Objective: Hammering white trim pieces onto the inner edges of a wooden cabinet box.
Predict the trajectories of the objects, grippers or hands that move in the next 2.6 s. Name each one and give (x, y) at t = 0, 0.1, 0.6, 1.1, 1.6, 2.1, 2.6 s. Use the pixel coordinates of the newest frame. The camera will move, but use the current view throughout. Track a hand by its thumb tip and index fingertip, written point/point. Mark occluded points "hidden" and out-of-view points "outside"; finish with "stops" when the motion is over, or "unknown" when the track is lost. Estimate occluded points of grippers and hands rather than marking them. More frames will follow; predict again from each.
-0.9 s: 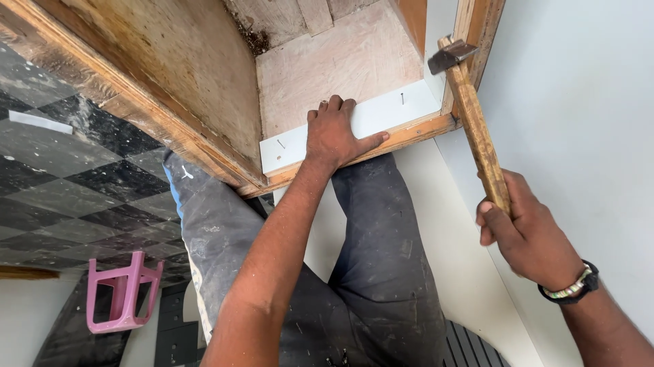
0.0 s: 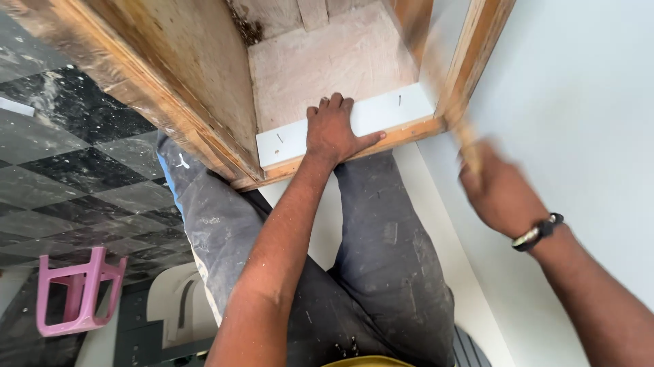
wooden-handled hammer: (450, 102) (451, 105) (471, 97) (560, 39) (596, 59) (440, 142) (448, 142)
right hand: (478, 159)/(479, 149) (481, 165)/(481, 162) (489, 169)/(492, 172) (495, 157)/(494, 145) (520, 143)/(524, 133) (467, 179)/(476, 183) (464, 184)/(469, 189)

